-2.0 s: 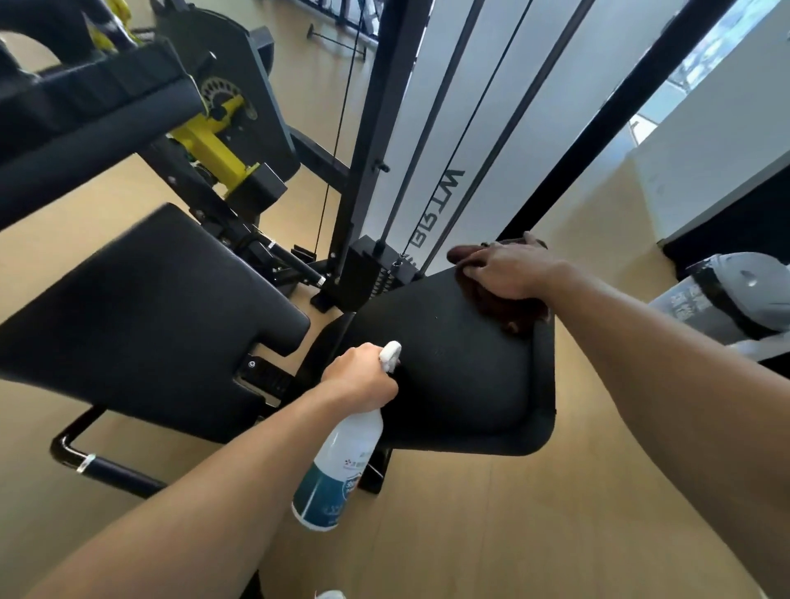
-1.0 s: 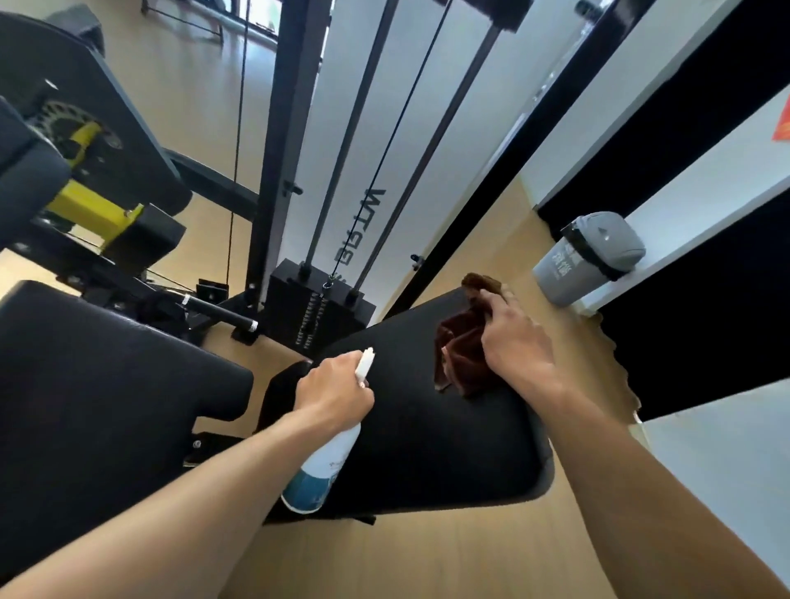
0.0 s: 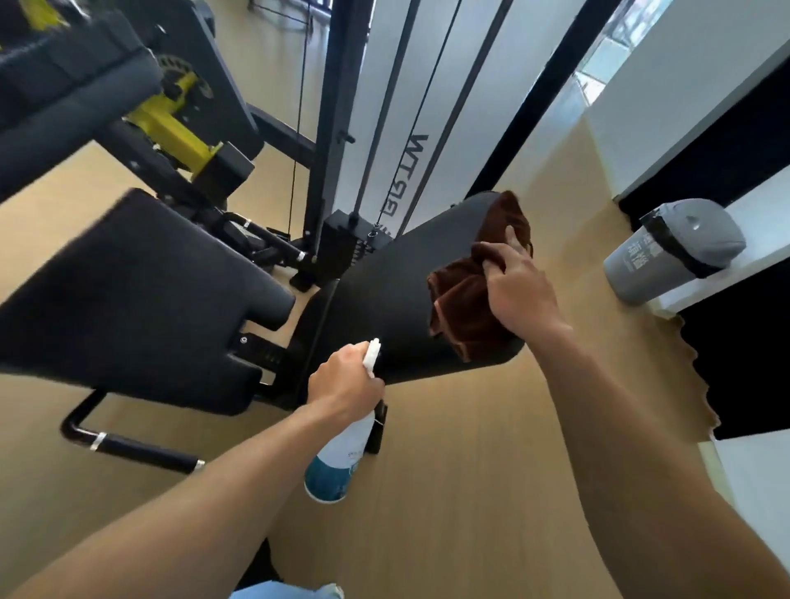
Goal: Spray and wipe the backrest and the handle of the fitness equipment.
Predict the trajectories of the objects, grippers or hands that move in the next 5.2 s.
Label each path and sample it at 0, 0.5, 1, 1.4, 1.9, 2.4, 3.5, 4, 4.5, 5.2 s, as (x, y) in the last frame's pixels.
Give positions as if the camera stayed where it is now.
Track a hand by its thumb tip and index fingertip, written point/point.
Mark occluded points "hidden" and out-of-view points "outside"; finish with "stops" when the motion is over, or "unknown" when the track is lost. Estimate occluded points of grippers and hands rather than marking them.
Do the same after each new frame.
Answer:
white spray bottle with teal label: (344, 441) (326, 508) (270, 486) (219, 450) (211, 386) (280, 321) (340, 354) (301, 436) outside outside
brown cleaning cloth: (479, 287) (442, 321) (338, 343) (280, 379) (281, 384) (340, 261) (488, 248) (487, 322) (173, 585) outside
left hand: (372, 374)/(376, 354) (332, 433)/(332, 418) (274, 415)/(271, 405) (236, 389)/(234, 380) (231, 336)/(234, 326) (293, 278)/(297, 266) (385, 313)/(401, 305) (342, 372)/(352, 351) outside outside
right hand: (487, 255)/(473, 243) (436, 376)/(403, 344) (332, 387)/(308, 362) (269, 405)/(254, 398) (272, 402)/(272, 396) (342, 249)/(341, 246) (507, 258)/(510, 219) (469, 367)/(487, 321) (184, 551)/(176, 561) outside

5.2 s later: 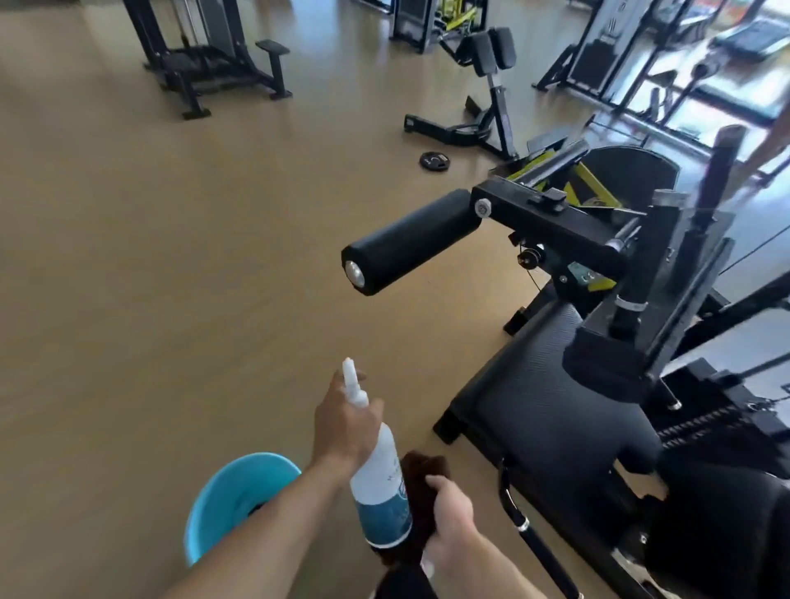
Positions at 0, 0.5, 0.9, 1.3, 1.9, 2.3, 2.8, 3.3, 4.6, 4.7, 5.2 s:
white spray bottle with teal label: (377, 472) (366, 304) (346, 231) (337, 191) (379, 184) (383, 183) (368, 175) (350, 186) (395, 275) (417, 287) (428, 319)
brown cleaning cloth: (420, 500) (413, 304) (398, 250) (407, 239) (412, 233) (408, 240) (387, 220) (353, 231) (361, 309) (378, 318) (401, 358)
left hand: (370, 401)/(363, 378) (383, 263)/(385, 249) (372, 207)/(375, 200) (368, 185)/(372, 181) (409, 187)/(412, 188) (412, 189)/(416, 191) (388, 186)/(396, 193) (367, 198)/(378, 203) (432, 276)/(435, 279) (452, 286)/(457, 287) (459, 320)/(469, 321)
right hand: (420, 482)/(416, 484) (433, 284)/(417, 293) (419, 224)/(423, 235) (390, 233)/(420, 236) (398, 225)/(426, 241) (398, 233)/(421, 246) (400, 213)/(401, 235) (354, 230)/(358, 242) (377, 321)/(381, 331) (399, 329)/(399, 343) (427, 370)/(427, 373)

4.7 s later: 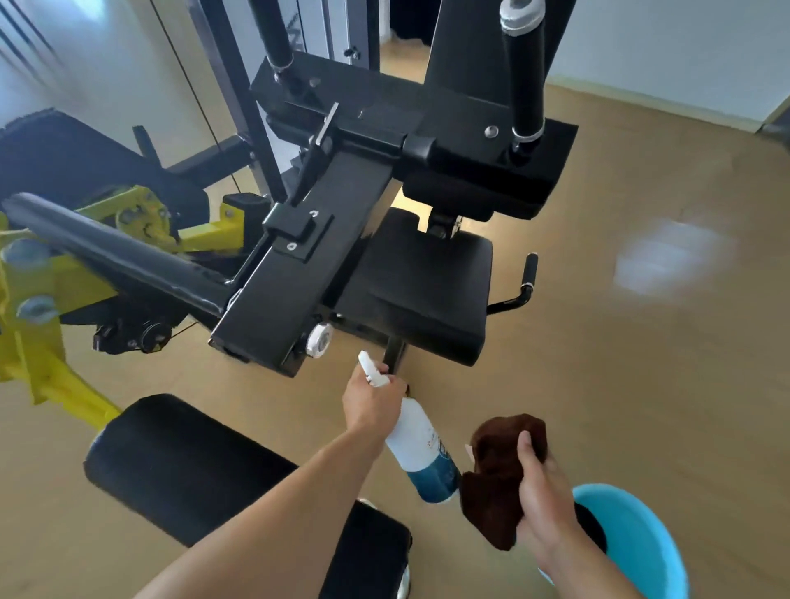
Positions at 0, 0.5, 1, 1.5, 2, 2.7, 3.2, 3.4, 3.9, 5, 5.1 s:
white spray bottle with teal label: (415, 437) (434, 409) (445, 419) (354, 384) (370, 390) (397, 410) (479, 486) (462, 521) outside outside outside
brown cleaning cloth: (500, 475) (503, 425) (444, 324) (322, 283) (390, 304) (401, 315) (554, 470) (535, 511) outside outside outside
left hand: (395, 383)/(392, 376) (421, 366)/(412, 354) (428, 377)/(418, 367) (339, 342)/(333, 333) (351, 350)/(343, 344) (383, 372)/(378, 355) (456, 434)/(447, 408) (430, 457)/(419, 423) outside outside outside
right hand: (525, 426)/(515, 426) (509, 383)/(497, 387) (431, 371)/(420, 336) (318, 310)/(295, 292) (407, 345)/(378, 331) (422, 347)/(411, 346) (550, 446)/(558, 431) (538, 486)/(523, 487) outside outside outside

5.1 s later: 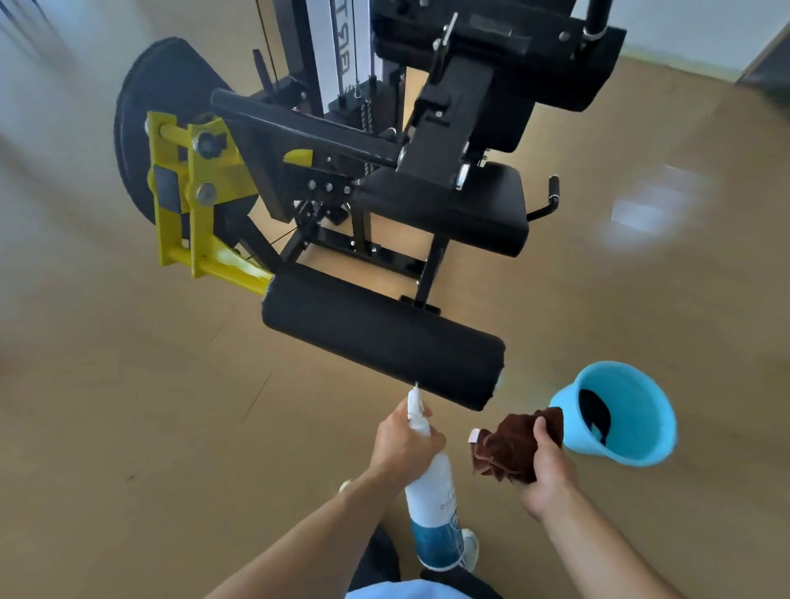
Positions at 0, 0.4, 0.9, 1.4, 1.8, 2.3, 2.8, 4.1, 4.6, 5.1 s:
white spray bottle with teal label: (431, 492) (502, 537) (387, 462) (258, 354) (254, 351) (258, 355) (249, 355) (253, 344) (273, 364) (303, 419)
brown cleaning cloth: (515, 446) (581, 464) (487, 353) (424, 345) (290, 293) (388, 322) (341, 307) (384, 314) (450, 305) (455, 356)
left hand: (440, 432)/(430, 416) (520, 472)/(504, 453) (381, 400)/(374, 406) (262, 319)/(257, 322) (262, 316)/(250, 318) (268, 314)/(259, 316) (267, 316)/(254, 322) (278, 303)/(278, 287) (283, 316)/(284, 308) (328, 370)/(330, 359)
right hand: (535, 415)/(529, 428) (610, 435)/(592, 436) (457, 367)/(470, 332) (396, 366)/(416, 329) (272, 303)/(275, 268) (370, 327)/(380, 304) (336, 328)/(328, 298) (383, 280)/(387, 292) (471, 283)/(480, 289) (486, 338)/(490, 333)

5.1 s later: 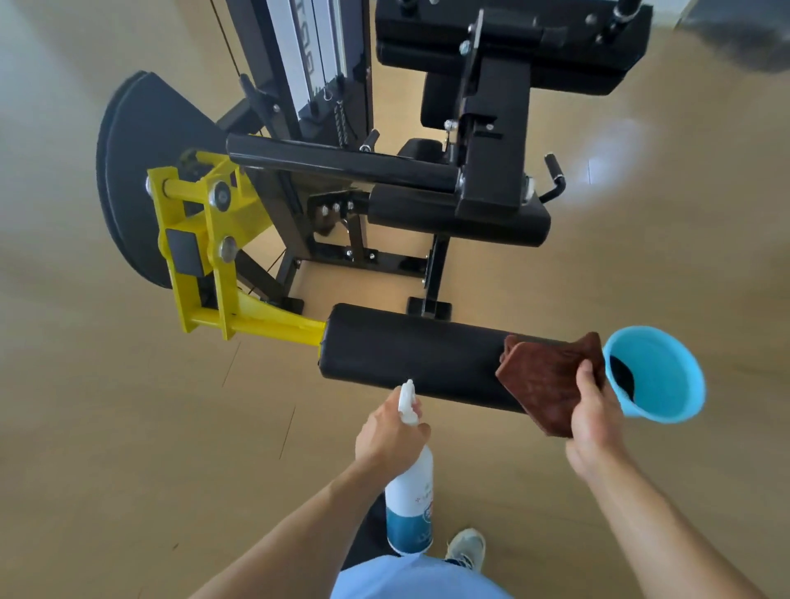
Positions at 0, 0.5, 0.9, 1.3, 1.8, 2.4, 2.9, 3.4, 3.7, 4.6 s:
white spray bottle with teal label: (410, 482) (508, 530) (568, 552) (488, 539) (362, 454) (304, 413) (312, 415) (307, 413) (316, 408) (321, 408)
brown cleaning cloth: (549, 380) (685, 483) (751, 527) (686, 513) (458, 365) (345, 341) (474, 366) (392, 353) (535, 377) (459, 358)
left hand: (420, 422)/(415, 408) (530, 466)/(519, 453) (595, 493)/(585, 476) (482, 474)/(468, 467) (354, 402)/(338, 392) (315, 371)/(304, 369) (327, 366)/(319, 363) (325, 366)/(311, 366) (328, 364)/(313, 366) (331, 361)/(316, 360)
right hand: (585, 358)/(579, 349) (739, 469)/(713, 453) outside/(778, 494) (728, 488)/(700, 469) (442, 407)/(434, 365) (322, 343)/(328, 310) (475, 361)/(474, 333) (397, 361)/(387, 338) (539, 380)/(530, 354) (468, 360)/(464, 341)

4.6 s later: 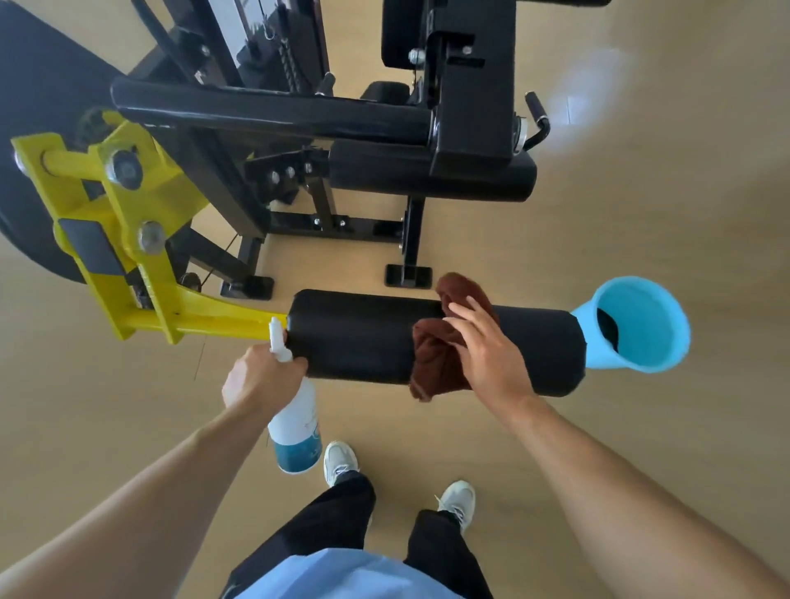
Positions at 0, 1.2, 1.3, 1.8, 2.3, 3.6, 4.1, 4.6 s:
white spray bottle with teal label: (293, 414) (292, 402) (293, 404) (418, 504) (547, 547) (298, 439) (280, 426) (283, 413)
brown cleaning cloth: (446, 340) (447, 324) (446, 326) (638, 378) (727, 473) (297, 334) (446, 339) (315, 333)
left hand: (299, 359)/(281, 359) (300, 352)/(282, 353) (300, 354)/(280, 351) (398, 429)/(397, 436) (565, 473)/(540, 456) (299, 397)/(290, 382) (300, 372)/(278, 378) (292, 368)/(281, 360)
right hand: (456, 342)/(450, 320) (449, 290)/(453, 292) (448, 289)/(453, 294) (709, 347)/(667, 344) outside/(744, 424) (266, 337)/(283, 309) (443, 322)/(446, 305) (303, 314)/(302, 300)

